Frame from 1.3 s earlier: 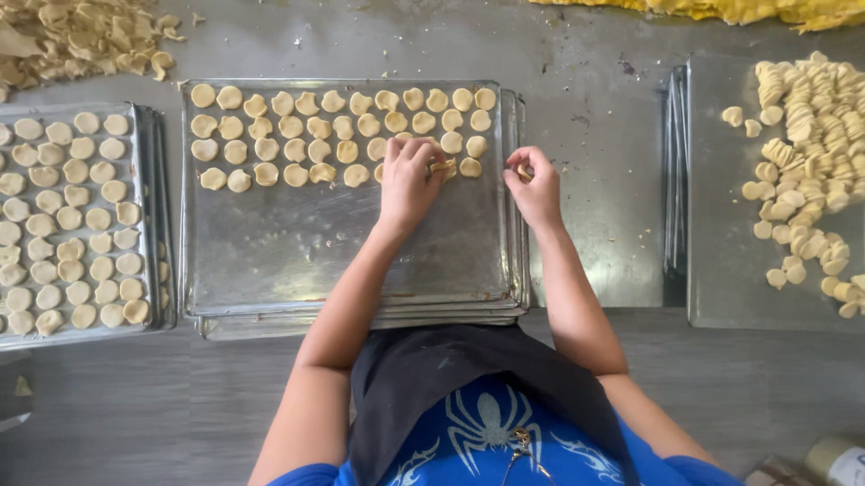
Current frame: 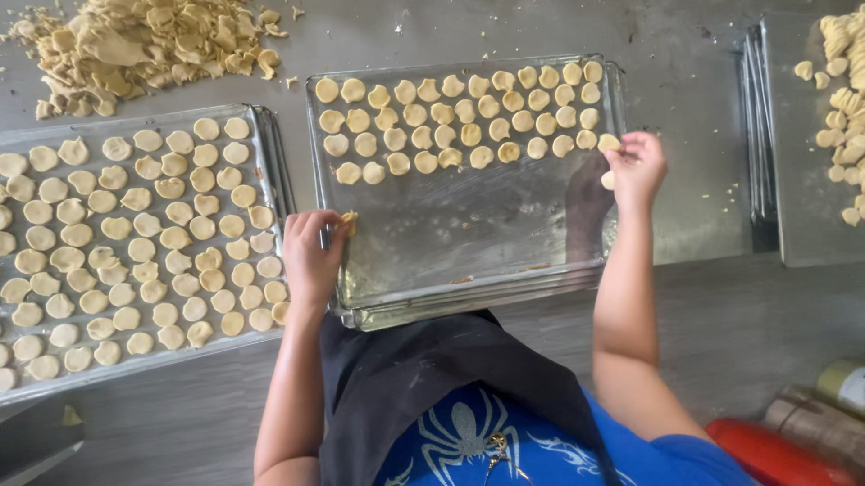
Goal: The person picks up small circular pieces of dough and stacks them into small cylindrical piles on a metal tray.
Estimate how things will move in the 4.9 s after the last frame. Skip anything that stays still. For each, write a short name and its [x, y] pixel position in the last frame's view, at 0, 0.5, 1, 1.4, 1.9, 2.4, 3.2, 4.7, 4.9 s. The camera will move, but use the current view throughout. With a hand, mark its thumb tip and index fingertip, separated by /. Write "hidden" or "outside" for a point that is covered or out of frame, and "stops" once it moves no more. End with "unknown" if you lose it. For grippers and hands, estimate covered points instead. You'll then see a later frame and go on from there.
round dough piece: [347, 223] [321, 229] [305, 232] [307, 226] [297, 229] [287, 233] stops
round dough piece: [610, 180] [408, 218] [366, 236] [367, 246] [367, 246] [367, 246] [346, 247] [340, 226] [340, 226]
round dough piece: [610, 143] [504, 176] [383, 214] [384, 214] [378, 213] [371, 214] [359, 214] stops
round dough piece: hidden hidden hidden hidden [409, 208] [403, 231] [388, 209] stops
round dough piece: hidden hidden hidden hidden hidden hidden hidden [400, 246] [438, 206]
left hand: [344, 227]/[336, 221] [337, 222]/[326, 219] [340, 228]/[331, 221] [360, 236]/[356, 227] [384, 213]/[376, 207] [405, 239]/[401, 223] [353, 240]/[344, 227] [402, 241]/[396, 234] [434, 196]/[426, 192]
right hand: [606, 148]/[622, 135] [417, 185]/[424, 176] [402, 216]/[404, 198] [394, 214]/[396, 202] [415, 215]/[421, 201] [420, 235]/[420, 225] [422, 202]/[421, 188] [439, 196]/[445, 188] [462, 205]/[466, 202]

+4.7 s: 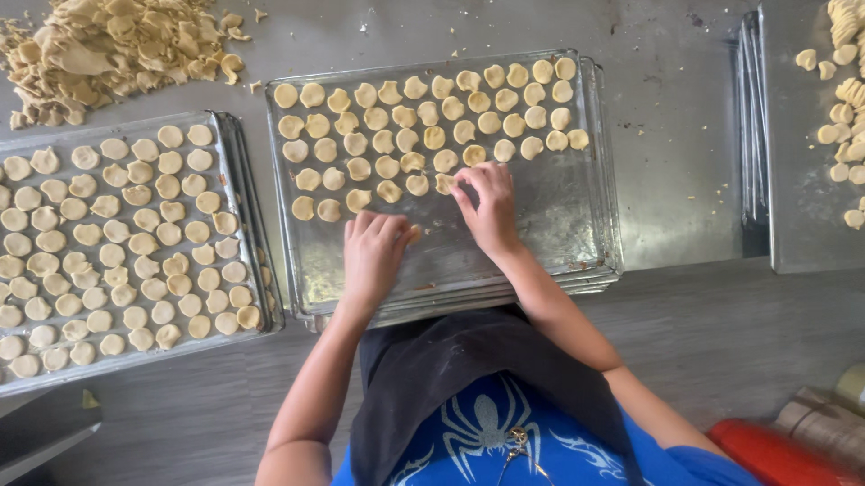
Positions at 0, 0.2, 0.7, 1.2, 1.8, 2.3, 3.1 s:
round dough piece: [445, 184] [434, 191] [408, 211] stops
round dough piece: [412, 235] [452, 195] [457, 231] [461, 268] stops
stack of dough rounds: hidden hidden outside outside [852, 263] outside [676, 249]
small handful of dough rounds: hidden hidden hidden hidden [757, 250] [789, 238] [562, 243]
left hand: [413, 232]/[407, 225] [446, 188]/[439, 184] [488, 215]/[486, 197] [651, 277]/[663, 268] [752, 261]/[765, 232] [784, 244]/[795, 226] [581, 243]/[576, 237]
right hand: [452, 188]/[458, 180] [475, 197]/[479, 194] [566, 234]/[570, 233] [742, 299]/[759, 287] [788, 265]/[785, 230] [798, 252]/[800, 233] [635, 234]/[626, 216]

